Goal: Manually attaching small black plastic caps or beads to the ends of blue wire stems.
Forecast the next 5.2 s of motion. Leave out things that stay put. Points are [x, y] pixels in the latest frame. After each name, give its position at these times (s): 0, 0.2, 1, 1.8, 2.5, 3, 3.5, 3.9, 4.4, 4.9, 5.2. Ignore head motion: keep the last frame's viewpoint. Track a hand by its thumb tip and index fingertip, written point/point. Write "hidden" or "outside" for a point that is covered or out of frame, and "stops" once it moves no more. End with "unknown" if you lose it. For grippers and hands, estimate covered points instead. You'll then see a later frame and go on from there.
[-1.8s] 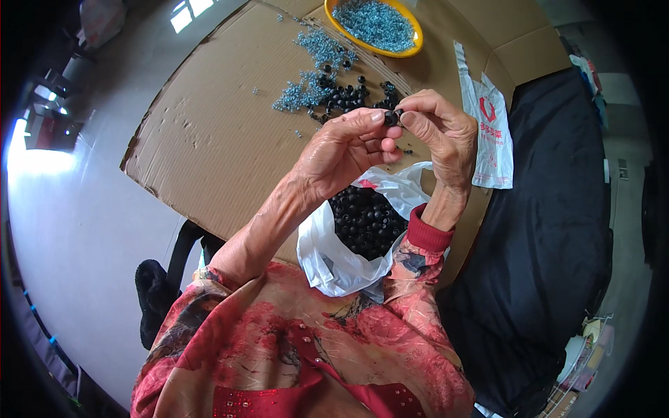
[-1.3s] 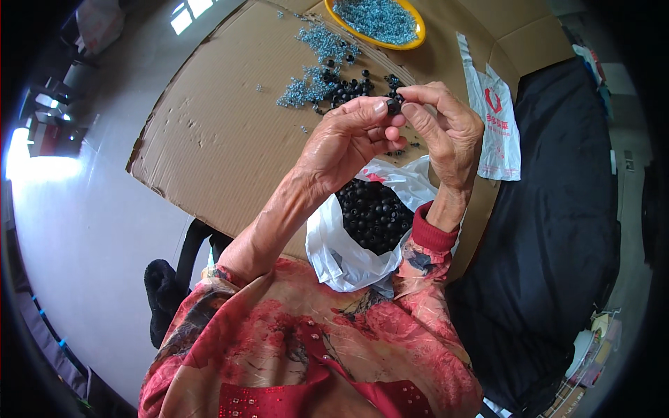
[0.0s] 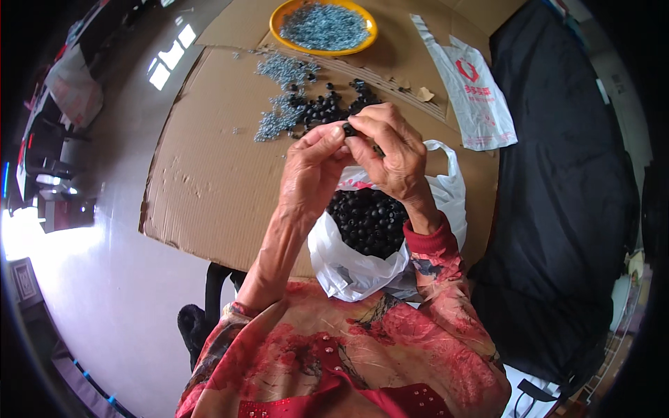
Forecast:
round black plastic bead: [349, 130] [366, 146] hidden hidden hidden hidden hidden hidden hidden hidden hidden
round black plastic bead: hidden hidden hidden hidden [352, 112] [338, 133] [285, 111] [272, 108] [294, 113] [319, 119] [317, 119]
left hand: [334, 130]/[348, 124] [327, 118]/[338, 114] [282, 113]/[294, 110] [274, 114]/[283, 112] [323, 121]/[332, 117] [329, 134]/[343, 124] [273, 116]/[288, 107] [260, 115]/[278, 105] [282, 118]/[299, 109] [312, 124]/[323, 115] [310, 122]/[324, 115]
right hand: [354, 138]/[357, 121] [370, 153]/[377, 137] [408, 90]/[401, 82] [381, 104]/[378, 100] [356, 119]/[360, 109] [354, 139]/[348, 112] [298, 119]/[289, 99] [307, 146]/[312, 142] [333, 119]/[331, 115] [329, 117]/[325, 112] [324, 125]/[321, 110]

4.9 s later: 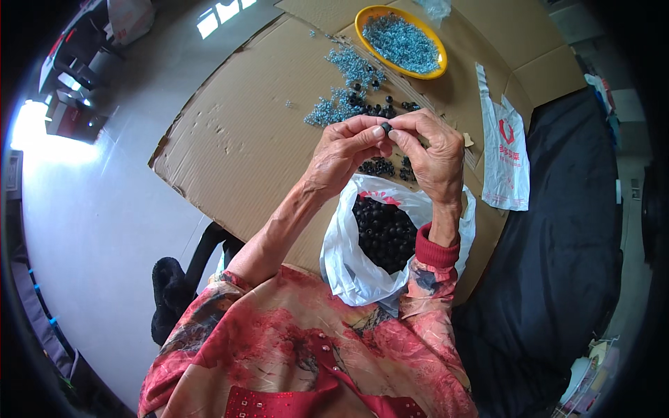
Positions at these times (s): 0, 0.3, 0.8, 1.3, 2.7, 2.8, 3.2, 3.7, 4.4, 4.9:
round black plastic bead: [386, 127] [384, 126] [371, 126] [371, 123] [404, 140] [405, 140] [408, 142] [410, 141] [409, 136] [405, 131]
left hand: [376, 128]/[388, 124] [377, 126]/[390, 126] [362, 124]/[373, 127] [360, 119]/[373, 125] [392, 137]/[403, 136] [393, 138]/[404, 134] [396, 141]/[406, 137] [398, 138]/[408, 137] [396, 133]/[406, 133] [393, 131]/[403, 129]
right hand: [397, 130]/[396, 124] [389, 134]/[393, 120] [428, 126]/[426, 121] [407, 151]/[409, 151] [420, 143]/[421, 129] [422, 143]/[424, 128] [425, 147]/[421, 129] [426, 140]/[422, 126] [424, 134]/[425, 126] [414, 134]/[419, 122]

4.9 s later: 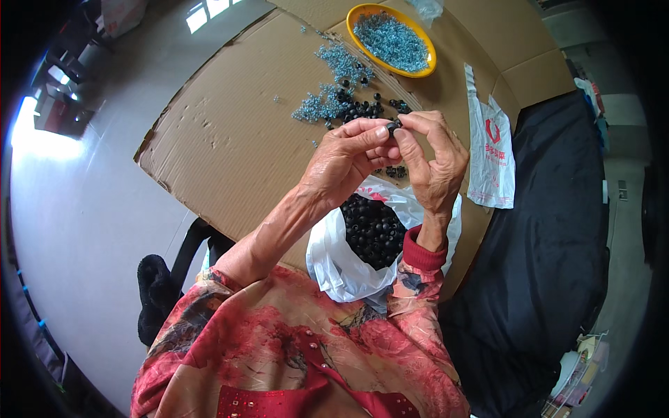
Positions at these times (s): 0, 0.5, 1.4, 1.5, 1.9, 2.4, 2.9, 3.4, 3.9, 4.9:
round black plastic bead: [392, 127] [391, 130] [386, 202] hidden hidden hidden hidden hidden hidden hidden
left hand: [380, 127]/[390, 125] [377, 130]/[384, 127] [331, 95]/[341, 98] [322, 89]/[333, 91] [313, 88]/[324, 90] [317, 94]/[328, 96] [324, 98]/[333, 100] [331, 105]/[340, 107] [321, 104]/[330, 105] [319, 101]/[325, 98]
right hand: [402, 131]/[407, 119] [396, 140]/[402, 122] [391, 209]/[400, 193] [392, 201]/[403, 188] [324, 151]/[330, 148] [375, 130]/[374, 129] [380, 145]/[376, 141] [411, 133]/[412, 125] [417, 117]/[414, 111] [379, 131]/[377, 129]

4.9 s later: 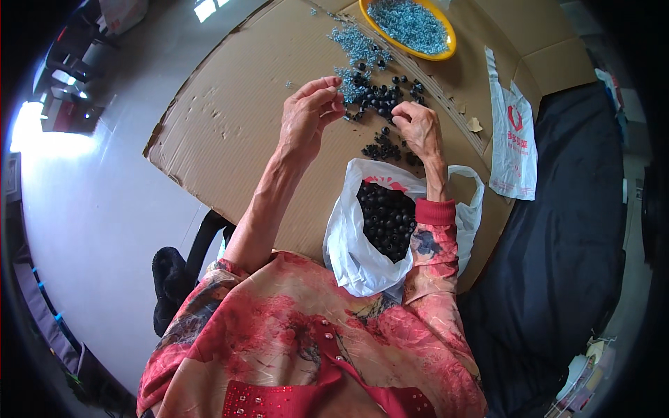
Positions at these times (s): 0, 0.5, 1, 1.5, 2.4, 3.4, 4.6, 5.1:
round black plastic bead: hidden [397, 114] [401, 120] [383, 116] [364, 101] [363, 129] [349, 115] [357, 113]
left hand: [334, 86]/[341, 83] [373, 111]/[376, 110] [385, 115]/[397, 120] [371, 111]/[382, 113] [355, 100]/[365, 100] [360, 131]/[363, 128] [348, 121]/[349, 113] [355, 119]/[354, 111]
right hand: [399, 116]/[397, 114] [402, 116]/[399, 105] [406, 127]/[407, 110] [406, 132]/[412, 111] [420, 91]/[416, 87] [415, 144]/[414, 138] [513, 123]/[521, 117] [431, 124]/[432, 119]

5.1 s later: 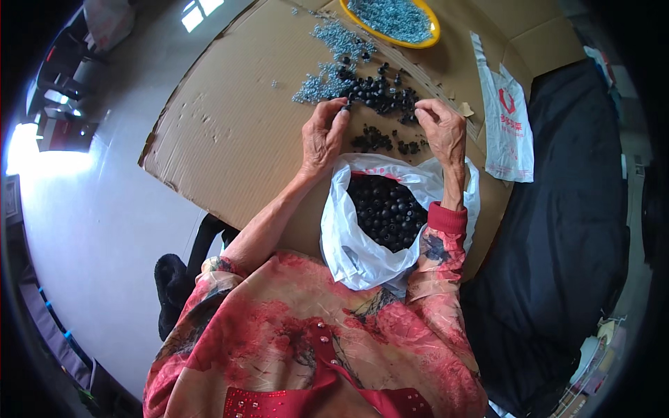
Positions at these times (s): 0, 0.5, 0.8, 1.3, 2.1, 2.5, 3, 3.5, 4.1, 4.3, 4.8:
round black plastic bead: [346, 107] [344, 114] [348, 110] [357, 112] [296, 116] [338, 163] [316, 116] [327, 108] [318, 117] [328, 124] [329, 116]
small translucent blue piece: hidden hidden hidden hidden [344, 152] [344, 152] [418, 102] hidden hidden hidden hidden
left hand: [344, 112]/[343, 104] [343, 119]/[342, 110] [346, 117]/[344, 109] [356, 119]/[353, 111] [294, 118]/[298, 112] [338, 168]/[340, 161] [317, 121]/[319, 115] [328, 109]/[332, 104] [321, 122]/[321, 117] [328, 128]/[330, 124] [328, 121]/[328, 114]
right hand: [420, 111]/[422, 107] [404, 86]/[410, 86] [409, 84]/[413, 84] [403, 120]/[407, 114] [356, 166]/[358, 157] [367, 155]/[364, 149] [431, 107]/[431, 101] [392, 129]/[394, 124] [433, 120]/[432, 116] [385, 122]/[384, 121] [382, 116]/[379, 113]

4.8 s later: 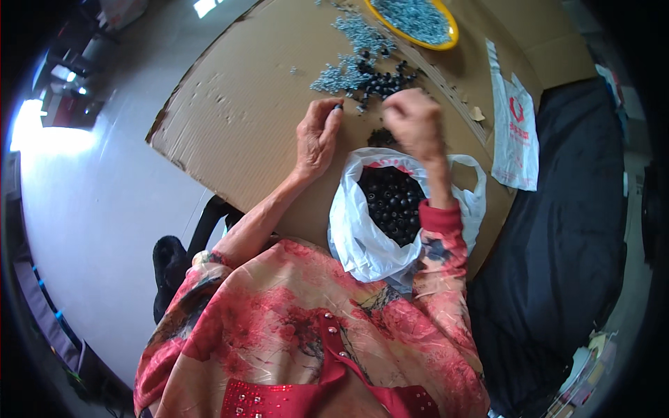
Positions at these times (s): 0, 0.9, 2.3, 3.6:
round black plastic bead: [339, 107] [337, 105] [379, 96] [408, 91]
left hand: [338, 111]/[338, 104] [336, 108]/[337, 101] [371, 95]/[379, 97] [367, 59]/[363, 55]
right hand: [393, 109]/[390, 106] [390, 117]/[391, 113] [383, 107]/[383, 90] [409, 98]/[409, 88]

